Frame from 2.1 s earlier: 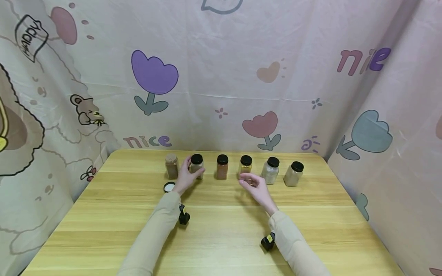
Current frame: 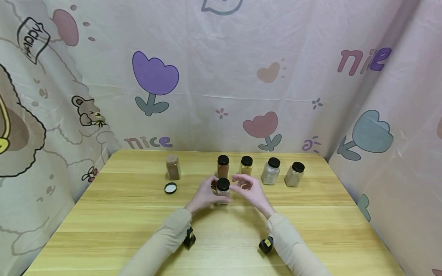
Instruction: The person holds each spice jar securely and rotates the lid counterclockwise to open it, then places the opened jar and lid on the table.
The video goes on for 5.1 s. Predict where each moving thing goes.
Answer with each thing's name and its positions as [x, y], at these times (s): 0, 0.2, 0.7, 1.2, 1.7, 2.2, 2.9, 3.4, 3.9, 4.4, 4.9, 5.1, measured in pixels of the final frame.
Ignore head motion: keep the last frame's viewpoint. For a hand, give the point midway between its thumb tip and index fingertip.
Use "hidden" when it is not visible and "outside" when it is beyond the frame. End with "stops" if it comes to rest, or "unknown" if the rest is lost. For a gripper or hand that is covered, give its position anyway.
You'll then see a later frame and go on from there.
right hand: [228, 183] [225, 184] [221, 185] [217, 186] stops

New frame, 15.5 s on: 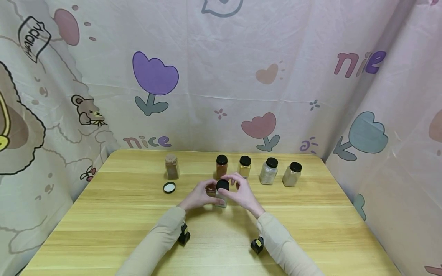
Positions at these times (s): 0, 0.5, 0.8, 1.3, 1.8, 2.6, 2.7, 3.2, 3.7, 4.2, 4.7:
black lid with white lining: [222, 185] [222, 185] [222, 185] [222, 185] [222, 185] [222, 185] [222, 185] [223, 184] [227, 181] [229, 180] [232, 181]
right hand: [217, 186] [216, 186] [217, 186] [216, 185] [215, 186] [214, 187] [214, 187] [214, 184] [218, 179] [223, 178] [227, 176]

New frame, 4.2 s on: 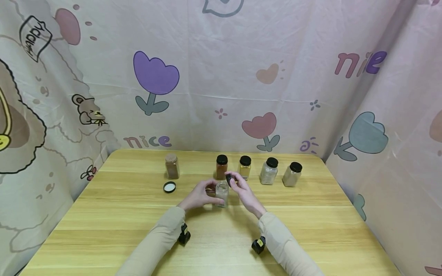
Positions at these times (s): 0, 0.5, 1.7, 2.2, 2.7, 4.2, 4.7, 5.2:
glass jar of pale gray spice: [222, 195] [217, 193] [203, 179] [199, 174] [197, 170] [198, 166] stops
black lid with white lining: [229, 180] [232, 180] [225, 186] [220, 189] [214, 192] [200, 186] [197, 186] [196, 186]
left hand: [219, 196] [214, 194] [198, 177] [194, 171] [193, 167] [183, 164] [179, 166] [187, 164]
right hand: [224, 177] [227, 176] [221, 182] [215, 187] [209, 193] [193, 188] [190, 186] [203, 184]

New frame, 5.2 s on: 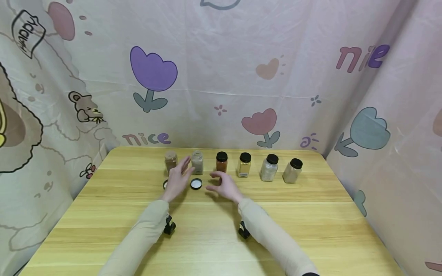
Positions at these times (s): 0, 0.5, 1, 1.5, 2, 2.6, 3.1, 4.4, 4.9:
black-lidded jar of red spice: [222, 164] [222, 164] [222, 164] [222, 164] [221, 164] [224, 174] [225, 184] [226, 189] [225, 189]
left hand: [186, 162] [186, 158] [209, 164] [215, 161] [217, 161] [219, 171] [220, 182] [222, 190] [222, 190]
right hand: [203, 182] [220, 180] [228, 178] [228, 178] [230, 177] [230, 176] [227, 177] [220, 181] [219, 182]

